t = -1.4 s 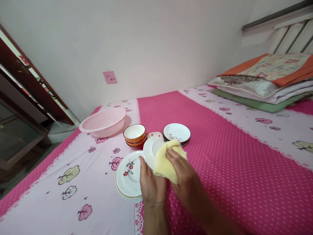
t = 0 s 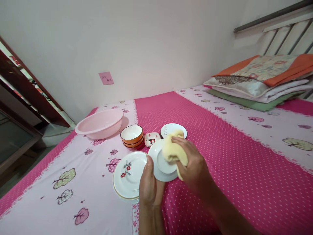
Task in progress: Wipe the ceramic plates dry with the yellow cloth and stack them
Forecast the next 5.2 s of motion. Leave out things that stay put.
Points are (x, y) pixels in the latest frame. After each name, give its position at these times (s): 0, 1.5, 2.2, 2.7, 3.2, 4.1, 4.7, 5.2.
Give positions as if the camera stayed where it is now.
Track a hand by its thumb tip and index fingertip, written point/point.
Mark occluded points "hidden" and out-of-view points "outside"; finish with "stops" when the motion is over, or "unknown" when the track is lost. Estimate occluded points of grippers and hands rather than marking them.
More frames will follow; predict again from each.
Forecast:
yellow cloth: (175, 150) (170, 154) (176, 148) (182, 172) (198, 141) (205, 141) (210, 141) (209, 140)
small white plate with red flowers: (165, 160) (151, 158) (148, 160) (153, 155) (144, 136) (170, 131) (172, 131) (175, 131)
left hand: (149, 153)/(156, 144) (135, 156)/(146, 143) (129, 158)/(138, 146) (136, 155)/(145, 147) (135, 144)/(138, 144) (165, 128)/(161, 129) (167, 130)/(162, 128) (179, 142)/(182, 137)
right hand: (176, 155)/(172, 142) (175, 165)/(164, 155) (175, 148)/(172, 139) (177, 154)/(169, 152) (213, 134)/(198, 131) unknown

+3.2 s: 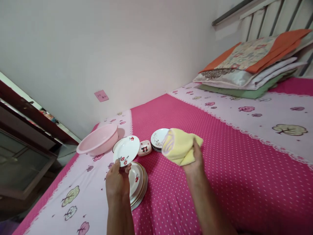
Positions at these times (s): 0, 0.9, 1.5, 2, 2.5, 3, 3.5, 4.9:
yellow cloth: (181, 146) (188, 144) (193, 143) (192, 143) (184, 143) (181, 144) (180, 145) (136, 174)
small white plate with red flowers: (126, 151) (160, 137) stops
small white plate with red flowers: (134, 179) (134, 179) (134, 179) (134, 179) (134, 179) (126, 183) (118, 181) (131, 177)
left hand: (120, 159)/(122, 159) (154, 136)/(152, 137) (156, 137)/(152, 136) (167, 148)/(170, 143) (115, 179)/(107, 181) (119, 179)/(114, 186) (109, 175)/(108, 175) (118, 175)/(131, 162)

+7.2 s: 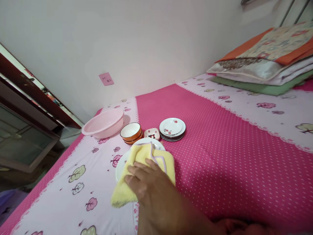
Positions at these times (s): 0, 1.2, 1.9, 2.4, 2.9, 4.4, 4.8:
yellow cloth: (145, 168) (172, 155) (154, 147) (159, 148) (154, 146) (164, 154) (154, 155)
small white plate with red flowers: (150, 153) (150, 149) (157, 157) (147, 150) (162, 155) (148, 152) (156, 149)
left hand: (139, 164)/(142, 158) (144, 158)/(136, 144) (165, 169)/(159, 152) (140, 156)/(140, 141) (138, 157)/(150, 143) (130, 157)/(139, 145) (143, 160)/(146, 145)
right hand: (131, 189)/(124, 185) (164, 141)/(162, 137) (156, 151)/(148, 137) (161, 152)/(153, 138) (156, 157)/(146, 143) (163, 156)/(154, 148) (153, 163)/(143, 162)

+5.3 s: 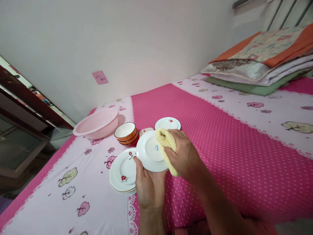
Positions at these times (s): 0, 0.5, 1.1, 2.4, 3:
yellow cloth: (167, 147) (148, 162) (189, 160) (170, 179) (169, 179)
small white plate with red flowers: (154, 151) (146, 149) (168, 149) (163, 121) (162, 124)
left hand: (136, 155)/(142, 141) (131, 161)/(143, 148) (175, 162)/(178, 145) (155, 122)/(155, 124) (159, 125)/(157, 126)
right hand: (169, 146)/(161, 134) (146, 169)/(137, 170) (177, 133)/(172, 138) (153, 163)/(155, 163) (153, 165)/(155, 166)

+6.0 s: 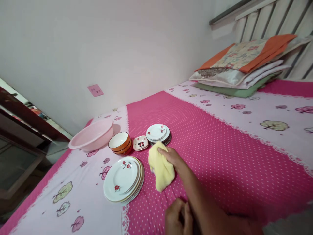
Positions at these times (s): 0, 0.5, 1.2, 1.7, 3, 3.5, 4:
yellow cloth: (161, 166) (167, 164) (165, 166) (165, 164) (157, 164) (157, 165) (163, 169)
small white plate with red flowers: (123, 176) (123, 176) (123, 176) (123, 176) (123, 176) (118, 156) (136, 158)
right hand: (156, 149)/(156, 150) (169, 153)/(167, 153) (167, 160)/(167, 154) (166, 152)/(164, 152) (154, 153)/(155, 152) (156, 152)/(156, 154) (161, 155)/(161, 154)

